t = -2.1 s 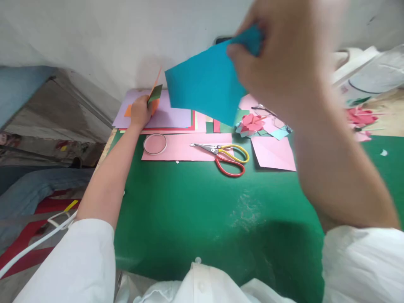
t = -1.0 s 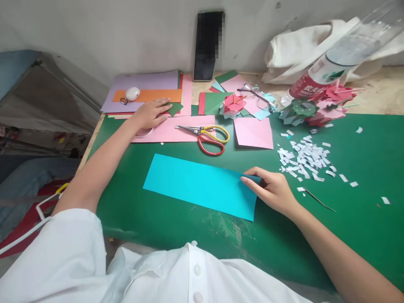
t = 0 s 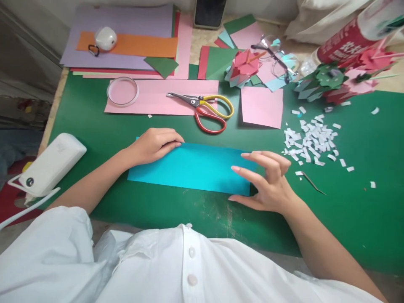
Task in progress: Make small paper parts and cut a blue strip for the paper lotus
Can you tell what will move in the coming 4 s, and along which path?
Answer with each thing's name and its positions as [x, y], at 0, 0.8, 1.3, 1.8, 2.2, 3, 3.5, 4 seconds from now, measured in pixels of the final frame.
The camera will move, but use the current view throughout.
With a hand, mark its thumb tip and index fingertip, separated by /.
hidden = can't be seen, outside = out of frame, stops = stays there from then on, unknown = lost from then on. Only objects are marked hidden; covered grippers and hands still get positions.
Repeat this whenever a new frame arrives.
blue paper strip: [193, 167] [193, 168] [202, 162] [200, 157] [199, 157] [196, 157] [199, 158] [200, 154]
left hand: [179, 143]/[183, 145] [180, 144]/[183, 144] [181, 138]/[185, 141] [187, 188]/[182, 175] [163, 176]/[161, 179] [153, 176]/[154, 177] [146, 172]/[143, 175] [144, 172]/[139, 173]
right hand: [226, 190]/[232, 166] [227, 191]/[222, 187] [222, 190]/[213, 183] [225, 180]/[218, 180] [226, 176]/[223, 180] [170, 175]/[173, 178] [166, 173]/[171, 175] [169, 168]/[175, 173]

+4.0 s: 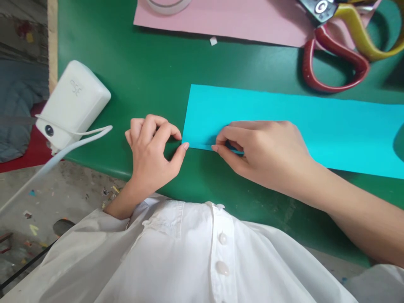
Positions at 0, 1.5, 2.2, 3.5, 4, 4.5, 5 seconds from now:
blue paper strip: [294, 128] [295, 128] [294, 129] [272, 127] [267, 125] stops
left hand: [184, 141]/[178, 141] [206, 175]/[197, 147] [214, 188]/[209, 148] [214, 187]/[209, 141] [211, 183]/[203, 138] [213, 186]/[213, 144] [225, 186]/[226, 150]
right hand: [221, 140]/[224, 148] [222, 141]/[225, 149] [227, 143]/[231, 150] [225, 142]/[232, 147] [243, 148]/[243, 152] [244, 144]/[247, 152] [242, 145]/[246, 150]

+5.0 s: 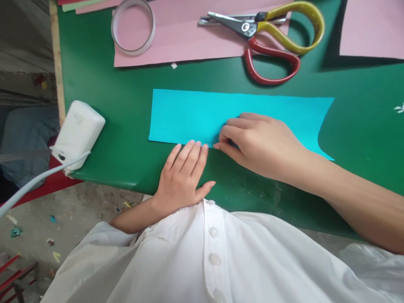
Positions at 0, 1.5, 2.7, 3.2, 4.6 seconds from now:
blue paper strip: [235, 120] [221, 119] [213, 117] stops
left hand: [214, 180]/[206, 147] [210, 176]/[207, 146] [217, 179]/[216, 144] [223, 175]/[222, 143] [240, 180]/[236, 144]
right hand: [219, 140]/[226, 144] [222, 138]/[232, 142] [236, 139]/[240, 144] [250, 142]/[248, 146] [267, 143]/[270, 145]

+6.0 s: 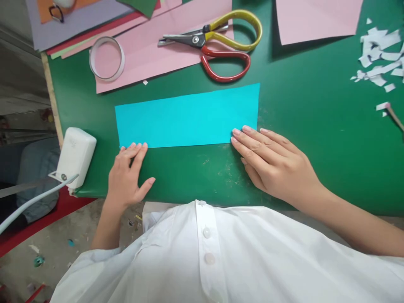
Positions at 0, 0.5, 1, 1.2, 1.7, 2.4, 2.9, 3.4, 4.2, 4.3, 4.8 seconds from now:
blue paper strip: [188, 120] [188, 119] [187, 119] [188, 119] [188, 118] [202, 115] [186, 111] [192, 113] [200, 120] [199, 121] [194, 127]
left hand: [155, 176]/[147, 145] [141, 175]/[131, 147] [140, 174]/[130, 146] [140, 174]/[130, 147] [157, 157]/[164, 143] [217, 136]/[211, 140] [193, 128]/[198, 133] [201, 133]/[202, 136] [139, 144]/[142, 142] [134, 146]/[136, 144] [143, 163]/[147, 153]
right hand: [242, 158]/[229, 139] [197, 166]/[183, 146] [227, 163]/[216, 144] [251, 163]/[237, 145] [248, 152]/[233, 145] [228, 139]/[230, 140] [261, 125]/[271, 127] [238, 135]/[241, 129] [252, 134]/[253, 144] [248, 137]/[249, 144] [228, 96]/[228, 90]

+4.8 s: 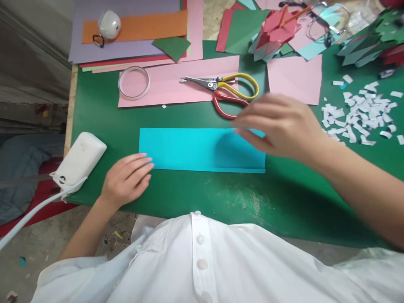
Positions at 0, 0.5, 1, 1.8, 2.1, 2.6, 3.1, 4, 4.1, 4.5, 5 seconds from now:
blue paper strip: [202, 150] [200, 142] [200, 143] [200, 143] [200, 143] [190, 135] [190, 133] [201, 127] [200, 128] [198, 130] [197, 132]
red and yellow scissors: [219, 89] [219, 89] [219, 89] [191, 30] [181, 37] [186, 59] stops
silver craft knife: [206, 81] [206, 79] [215, 60] [206, 3] [186, 38] [246, 108] [280, 130] [274, 151] [273, 151] [279, 150] [282, 145]
long pink paper strip: [179, 83] [179, 83] [179, 83] [169, 79] stops
white tape roll: [134, 82] [134, 82] [134, 82] [124, 83] stops
left hand: [148, 174]/[156, 165] [172, 195]/[177, 165] [173, 194]/[177, 164] [173, 191]/[177, 165] [173, 191]/[178, 165] [166, 169]/[169, 150] [212, 154]/[207, 152] [207, 155]/[221, 155] [214, 162]/[234, 157] [224, 169]/[242, 155] [228, 174]/[235, 153]
right hand: [234, 131]/[233, 126] [221, 78]/[222, 75] [227, 63]/[220, 41] [212, 38]/[218, 23] [188, 47]/[198, 33] [247, 123]/[238, 123] [284, 130]/[305, 152] [281, 153]/[281, 152] [279, 154]/[281, 153] [280, 153]/[281, 148] [282, 144]/[277, 144]

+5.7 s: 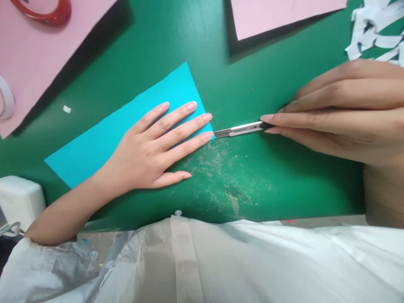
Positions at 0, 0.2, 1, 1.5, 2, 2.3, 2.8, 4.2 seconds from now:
blue paper strip: [134, 135] [133, 134] [134, 132] [134, 132] [140, 139] [141, 138] [142, 136] [143, 134]
left hand: [194, 174]/[203, 141] [194, 173]/[201, 139] [192, 177]/[214, 131] [193, 178]/[214, 131] [198, 176]/[215, 130] [185, 151]/[214, 128] [189, 149]/[219, 128] [187, 148]/[218, 128]
right hand: [265, 126]/[266, 124] [266, 129]/[269, 128] [276, 130]/[267, 122] [276, 130]/[270, 126] [270, 123]/[264, 117] [272, 120]/[265, 114] [262, 123]/[256, 117] unknown

